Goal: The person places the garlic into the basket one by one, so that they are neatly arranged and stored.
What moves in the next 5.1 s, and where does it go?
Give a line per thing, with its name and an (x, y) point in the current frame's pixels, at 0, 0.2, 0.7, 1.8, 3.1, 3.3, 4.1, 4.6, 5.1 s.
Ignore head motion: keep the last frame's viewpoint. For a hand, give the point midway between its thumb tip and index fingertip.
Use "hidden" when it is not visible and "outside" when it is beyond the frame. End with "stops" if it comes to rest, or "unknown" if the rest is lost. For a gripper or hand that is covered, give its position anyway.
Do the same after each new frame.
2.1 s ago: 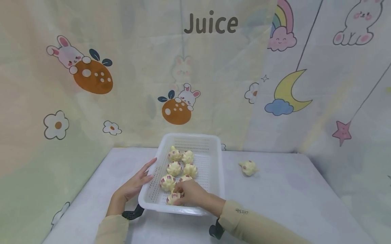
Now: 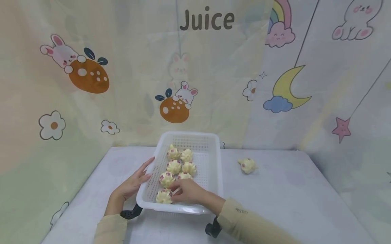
right hand: (170, 196) (173, 187) (223, 161) (255, 161) (253, 163) (253, 163) (251, 167) stops

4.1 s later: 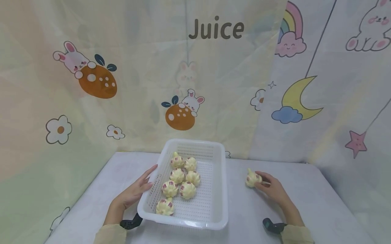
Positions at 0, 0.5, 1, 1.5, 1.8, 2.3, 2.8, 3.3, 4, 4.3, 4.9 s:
cream garlic bulb with purple marks: (253, 179) (252, 180) (250, 180) (250, 177) (248, 175) (245, 173) (238, 174) (225, 179) (207, 193) (203, 196) (192, 207)
right hand: (257, 178) (256, 180) (256, 180) (255, 178) (254, 176) (251, 174) (244, 175) (231, 181) (213, 194) (208, 198) (195, 207)

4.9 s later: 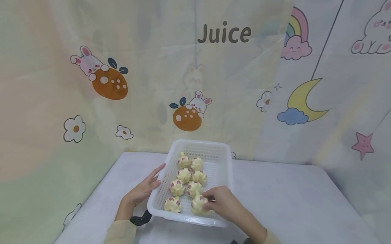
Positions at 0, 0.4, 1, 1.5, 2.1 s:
right hand: (202, 205) (199, 211) (199, 212) (198, 212) (198, 205)

